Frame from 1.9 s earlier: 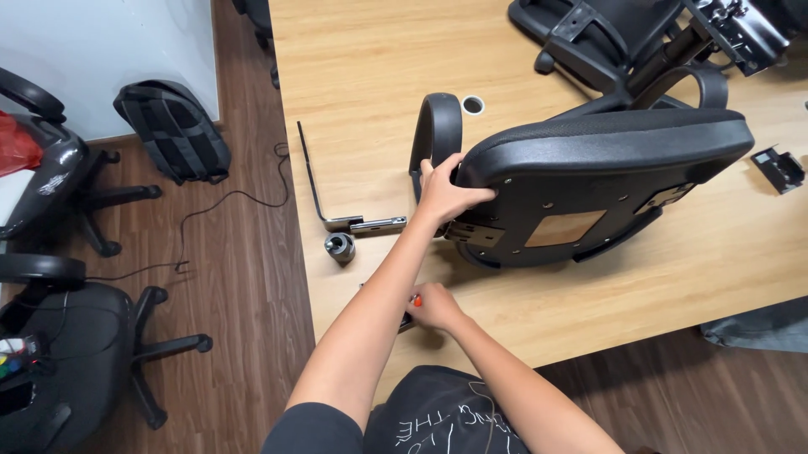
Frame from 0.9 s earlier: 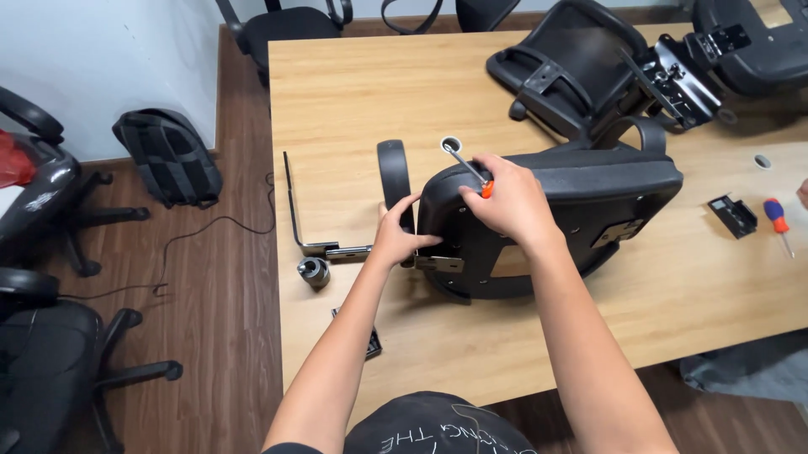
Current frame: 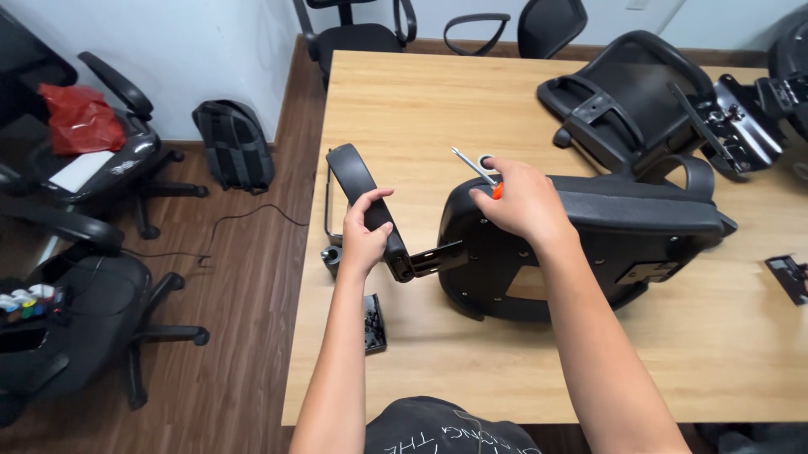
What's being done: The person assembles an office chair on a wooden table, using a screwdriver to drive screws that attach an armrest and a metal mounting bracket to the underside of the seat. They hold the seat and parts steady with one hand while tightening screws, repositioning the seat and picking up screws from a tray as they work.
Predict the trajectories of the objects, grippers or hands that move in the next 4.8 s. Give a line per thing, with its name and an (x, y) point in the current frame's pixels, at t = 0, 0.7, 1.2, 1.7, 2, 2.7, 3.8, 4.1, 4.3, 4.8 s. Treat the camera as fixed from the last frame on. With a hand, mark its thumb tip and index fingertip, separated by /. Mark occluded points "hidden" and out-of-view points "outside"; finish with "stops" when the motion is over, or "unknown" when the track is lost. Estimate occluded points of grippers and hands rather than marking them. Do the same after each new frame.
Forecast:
orange and blue screwdriver: (497, 190) (474, 231) (499, 230) (480, 249) (491, 250) (471, 246) (448, 242) (437, 251) (431, 238) (411, 245)
black loop armrest with metal bracket: (372, 214) (367, 239) (401, 267) (401, 263) (388, 254) (395, 267) (392, 288) (396, 294) (387, 299) (388, 316)
left hand: (390, 226)/(391, 193) (342, 208)/(334, 192) (380, 232)/(415, 233) (379, 223)/(407, 229) (380, 223)/(402, 229) (387, 237)/(406, 245) (391, 255)/(406, 263) (392, 259)/(406, 267) (385, 262)/(406, 261) (377, 274)/(396, 275)
right hand: (474, 196)/(489, 165) (440, 238)/(452, 245) (466, 234)/(476, 210) (480, 267)/(456, 222) (503, 267)/(485, 235) (475, 241)/(496, 228) (454, 172)/(465, 207) (424, 223)/(448, 232) (411, 189)/(430, 179) (421, 212)/(394, 182)

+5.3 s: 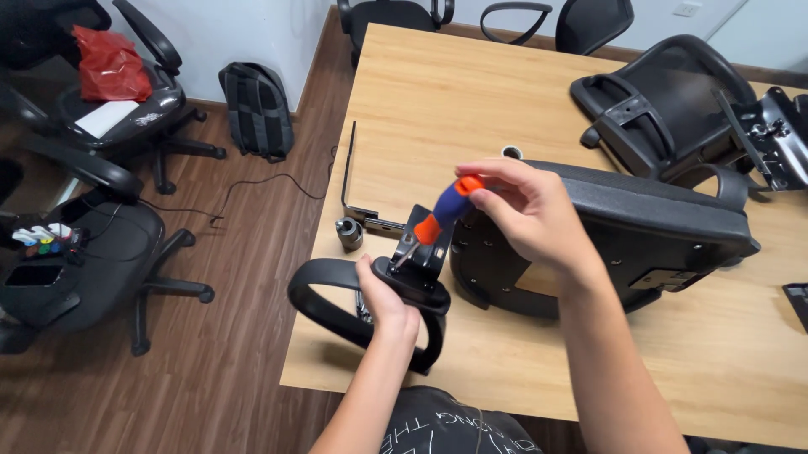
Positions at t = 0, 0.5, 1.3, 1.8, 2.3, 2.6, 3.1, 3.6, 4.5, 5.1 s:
orange and blue screwdriver: (437, 221) (448, 255) (452, 259) (450, 254) (447, 258) (443, 236) (434, 226) (424, 221) (419, 220) (427, 204)
black loop armrest with metal bracket: (372, 296) (341, 273) (340, 265) (347, 265) (346, 265) (351, 270) (353, 271) (357, 273) (371, 279) (379, 272)
left hand: (365, 255)/(385, 258) (349, 234)/(364, 244) (365, 228)/(379, 243) (368, 230)/(382, 243) (367, 231)/(381, 244) (367, 232)/(380, 245) (365, 232)/(376, 245) (367, 228)/(381, 237) (379, 236)/(389, 239) (401, 258)/(400, 244)
right hand: (474, 195)/(462, 166) (473, 235)/(459, 237) (455, 259)/(455, 252) (457, 265)/(448, 241) (452, 256)/(454, 243) (448, 242)/(460, 187) (455, 210)/(451, 201) (437, 206)/(440, 179) (420, 209)/(423, 186) (431, 190)/(439, 162)

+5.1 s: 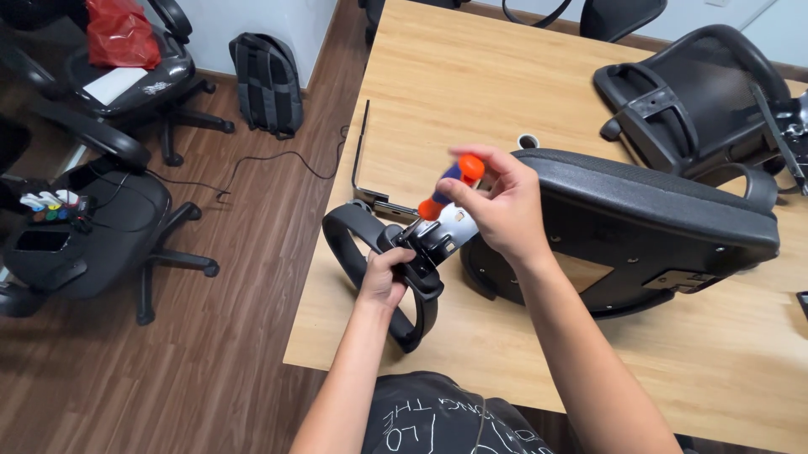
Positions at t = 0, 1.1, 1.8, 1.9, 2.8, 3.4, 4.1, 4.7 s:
orange and blue screwdriver: (439, 198) (448, 193) (452, 195) (452, 194) (458, 187) (453, 192) (485, 183) (417, 235)
black loop armrest with metal bracket: (385, 264) (375, 266) (375, 266) (374, 266) (376, 264) (376, 265) (376, 263) (366, 268)
right hand: (444, 184)/(454, 154) (466, 179)/(465, 141) (458, 173)/(468, 153) (455, 174)/(464, 135) (466, 174)/(477, 129) (460, 181)/(470, 123) (447, 185)/(455, 176) (418, 249)/(394, 233)

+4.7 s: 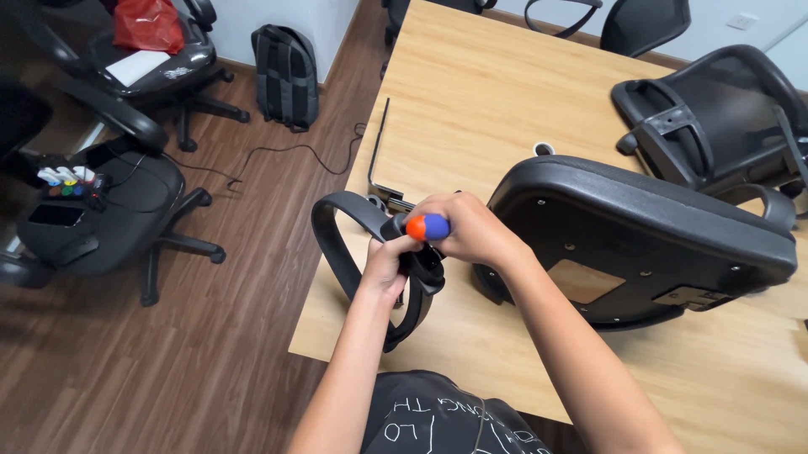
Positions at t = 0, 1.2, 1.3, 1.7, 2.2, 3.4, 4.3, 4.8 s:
orange and blue screwdriver: (433, 227) (422, 261) (426, 248) (469, 199) (478, 202) (476, 179) (486, 186) (480, 178)
black loop armrest with metal bracket: (377, 257) (294, 250) (296, 249) (333, 240) (363, 236) (341, 241) (376, 245) (373, 248)
left hand: (418, 238)/(414, 222) (328, 229)/(320, 220) (333, 228)/(323, 217) (362, 223)/(357, 209) (391, 218)/(388, 203) (396, 211)/(362, 200) (409, 216)/(400, 212) (405, 213)/(397, 215)
right hand: (433, 241)/(410, 223) (406, 273)/(415, 274) (406, 255)/(414, 260) (482, 165)/(478, 161) (517, 157)/(504, 175) (507, 125)/(511, 131) (515, 144)/(505, 133) (519, 142)/(517, 121)

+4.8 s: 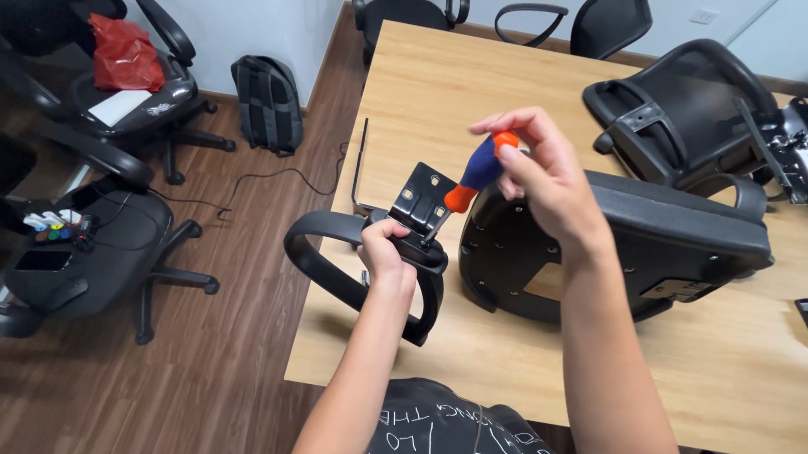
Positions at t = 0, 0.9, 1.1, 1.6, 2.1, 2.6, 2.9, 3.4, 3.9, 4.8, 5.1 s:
right hand: (502, 149)/(499, 129) (499, 157)/(485, 121) (469, 159)/(479, 127) (469, 159)/(481, 117) (474, 164)/(481, 123) (487, 172)/(483, 127) (475, 162)/(484, 131) (489, 162)/(485, 122) (479, 181)/(483, 134) (488, 188)/(492, 108) (474, 158)/(503, 106)

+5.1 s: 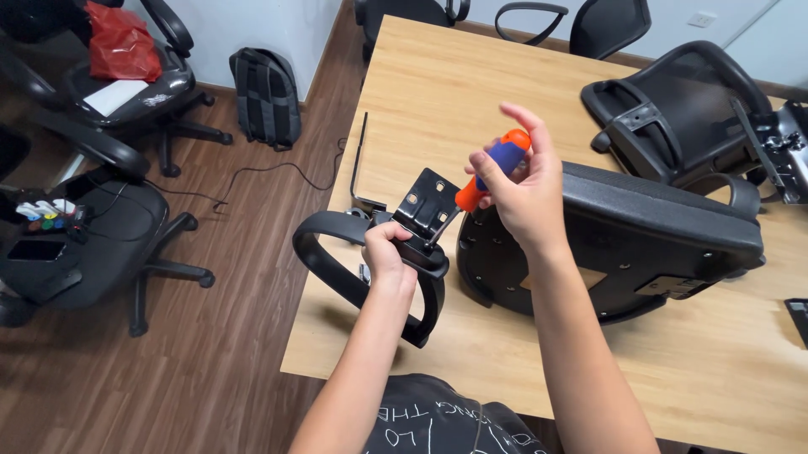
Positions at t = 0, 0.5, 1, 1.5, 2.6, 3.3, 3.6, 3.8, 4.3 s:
orange and blue screwdriver: (478, 185) (481, 181) (472, 203) (428, 228) (430, 234) (430, 232) (434, 233) (431, 232) (423, 233)
left hand: (401, 231)/(394, 231) (398, 228)/(392, 229) (393, 225)/(390, 223) (388, 226)/(384, 225) (384, 229)/(381, 230) (383, 228)/(381, 226) (382, 228)/(390, 220) (382, 229)/(382, 229) (374, 227)/(376, 222)
right hand: (473, 157)/(503, 105) (491, 153)/(517, 89) (445, 222)/(440, 194) (416, 248)/(403, 220) (423, 255)/(392, 229) (413, 257)/(397, 220) (421, 253)/(391, 220) (422, 252)/(396, 223) (405, 259)/(386, 221)

